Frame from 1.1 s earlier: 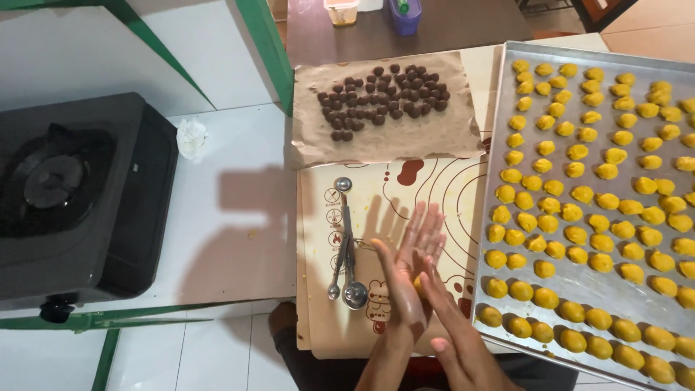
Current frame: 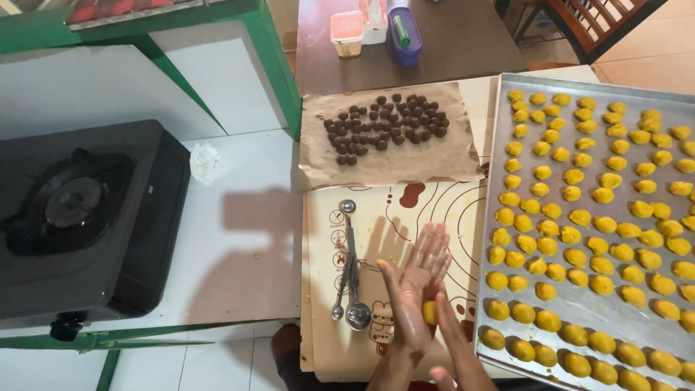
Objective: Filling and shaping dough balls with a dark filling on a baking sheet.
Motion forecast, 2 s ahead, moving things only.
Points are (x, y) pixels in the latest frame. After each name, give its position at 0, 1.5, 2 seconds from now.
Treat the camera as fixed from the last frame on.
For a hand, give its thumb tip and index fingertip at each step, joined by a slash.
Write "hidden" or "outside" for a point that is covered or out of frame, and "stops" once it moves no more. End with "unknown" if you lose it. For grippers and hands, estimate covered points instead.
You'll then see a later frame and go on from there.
yellow dough ball: (430, 313) hidden (468, 307)
left hand: (379, 267)/(431, 225) (423, 311)/(431, 264) (429, 284)/(483, 257)
right hand: (430, 366)/(440, 290) (433, 360)/(435, 281) (459, 319)/(473, 252)

